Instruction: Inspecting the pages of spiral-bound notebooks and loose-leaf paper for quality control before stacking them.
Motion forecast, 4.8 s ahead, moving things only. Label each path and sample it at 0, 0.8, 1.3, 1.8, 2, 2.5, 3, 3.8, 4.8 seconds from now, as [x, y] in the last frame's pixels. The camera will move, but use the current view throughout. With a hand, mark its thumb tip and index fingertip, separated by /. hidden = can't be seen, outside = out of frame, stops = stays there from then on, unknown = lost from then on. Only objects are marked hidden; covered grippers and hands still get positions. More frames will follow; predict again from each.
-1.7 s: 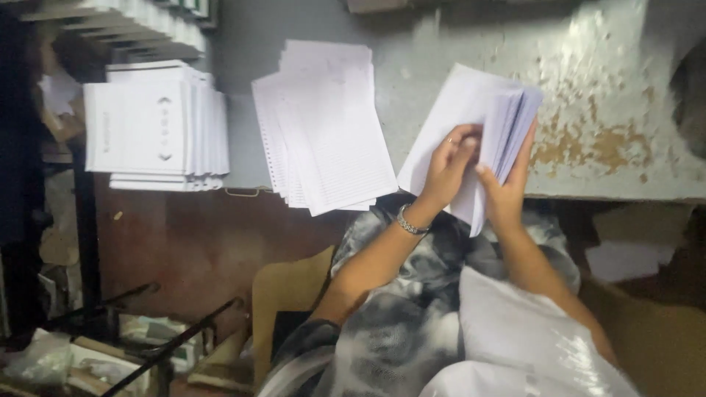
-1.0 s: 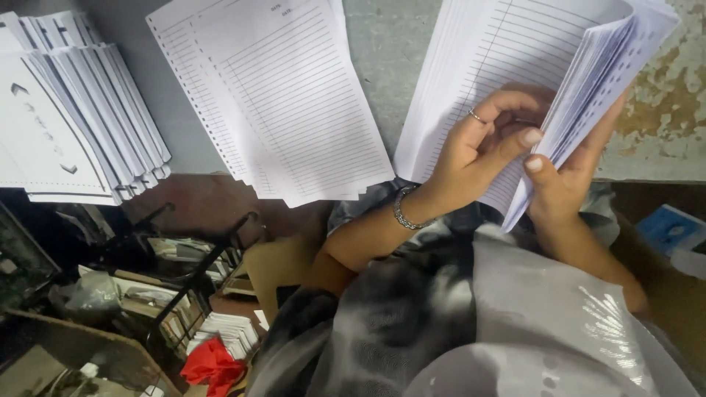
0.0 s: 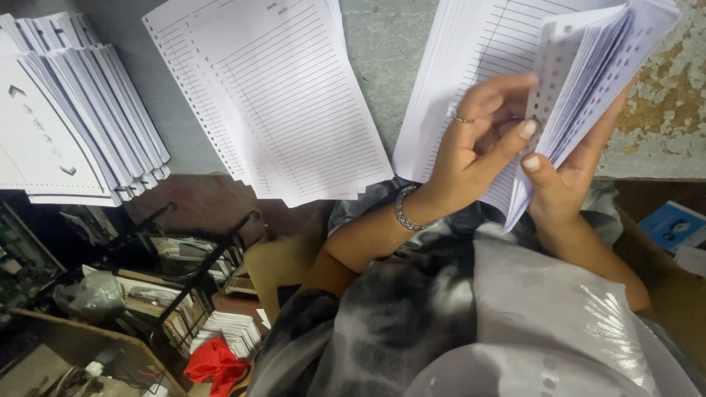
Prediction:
bundle of punched lined pages with printed title sheet: [535, 88] [536, 88] [538, 88] [538, 88] [539, 88] [539, 90] [538, 88] [530, 127] [541, 210]
left hand: [532, 128]/[536, 85] [527, 127]/[542, 101] [538, 136]/[544, 111] [538, 132]/[543, 106] [529, 127]/[538, 95] [540, 138]/[543, 111] [536, 133]/[542, 110] [468, 161]/[456, 135] [452, 241]/[388, 126]
right hand: [529, 154]/[623, 82] [530, 155]/[623, 80] [528, 154]/[622, 83] [531, 153]/[624, 81] [531, 154]/[624, 78] [529, 154]/[625, 82] [530, 153]/[623, 83] [552, 116]/[612, 53] [594, 212]/[661, 164]

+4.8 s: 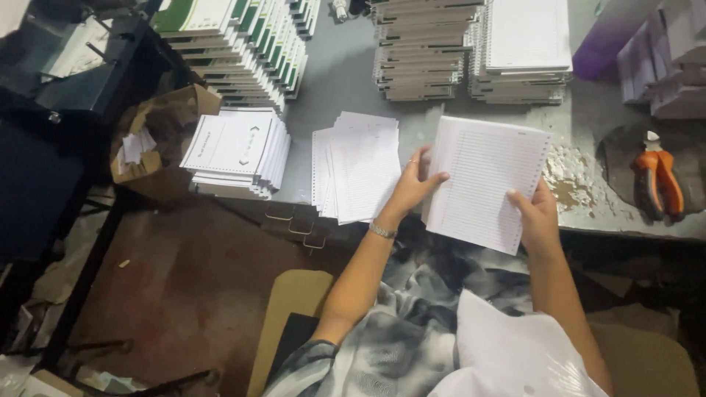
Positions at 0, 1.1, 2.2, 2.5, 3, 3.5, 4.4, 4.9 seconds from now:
bundle of punched lined pages with printed title sheet: [485, 183] [471, 187] [503, 179] [504, 187] [509, 187] [494, 190] [418, 231] [303, 188]
left hand: [451, 175]/[427, 146] [483, 220]/[485, 223] [447, 186]/[449, 173] [450, 192]/[444, 170] [447, 189]/[442, 171] [445, 191]/[449, 173] [374, 209]/[392, 193] [204, 202]/[248, 195]
right hand: [508, 192]/[520, 168] [480, 225]/[478, 204] [540, 201]/[548, 184] [531, 205]/[545, 183] [543, 209]/[549, 191] [531, 202]/[544, 192] [463, 226]/[453, 208] [331, 168]/[331, 160]

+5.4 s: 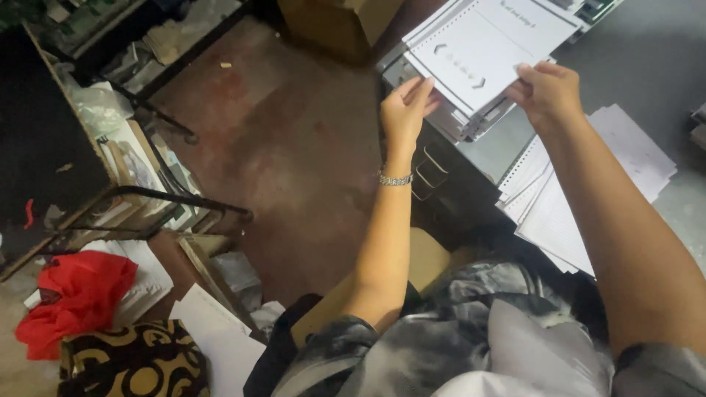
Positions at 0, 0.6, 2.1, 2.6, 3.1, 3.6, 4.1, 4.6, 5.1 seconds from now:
bundle of punched lined pages: hidden hidden hidden hidden outside [697, 356] [677, 339] outside outside
left hand: [431, 81]/[423, 77] [433, 83]/[425, 80] [643, 221]/[646, 224] [686, 261]/[672, 259] outside [705, 338]/[699, 323] [675, 326]/[650, 293] outside outside

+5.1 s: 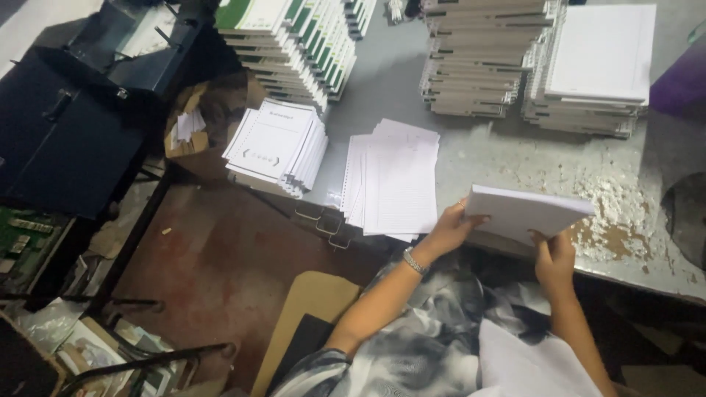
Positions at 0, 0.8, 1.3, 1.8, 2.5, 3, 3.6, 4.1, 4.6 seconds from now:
bundle of punched lined pages: [525, 215] [529, 213] [525, 205] [512, 226] [516, 227] [506, 237] [514, 220] [508, 205] [514, 206]
left hand: [491, 218]/[491, 202] [478, 214]/[483, 202] [479, 208]/[485, 193] [491, 230]/[480, 228] [491, 227]/[481, 214] [481, 231]/[469, 214] [499, 196]/[508, 191] [502, 199]/[511, 196] [517, 222]/[518, 212]
right hand: [537, 235]/[543, 224] [534, 230]/[540, 220] [536, 231]/[538, 228] [537, 225]/[544, 222] [526, 241]/[537, 238] [530, 239]/[541, 238] [548, 216]/[563, 201] [507, 223]/[545, 197] [525, 226]/[560, 207]

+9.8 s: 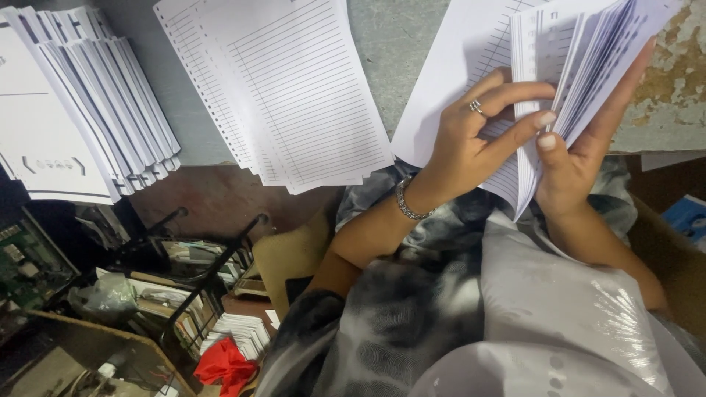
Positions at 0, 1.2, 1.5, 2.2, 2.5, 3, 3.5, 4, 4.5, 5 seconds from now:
bundle of punched lined pages: [533, 82] [518, 105] [535, 106] [564, 183] [608, 152] [604, 116] [607, 107] [598, 115] [605, 145] [598, 180]
left hand: [545, 120]/[548, 92] [244, 121]/[212, 97] [339, 196]/[338, 183] [469, 200]/[452, 190] [495, 198]/[463, 144] [489, 154]/[456, 122] [461, 152]/[459, 117] [448, 150]/[458, 119] [459, 183]/[457, 124] [460, 193]/[475, 169]
right hand: [548, 130]/[648, 56] [565, 105]/outside [595, 106]/outside [655, 207]/[678, 167] [691, 126]/outside [665, 102]/outside [657, 108]/[685, 96] [665, 110]/[697, 86] [676, 138]/outside [664, 173]/[694, 143]

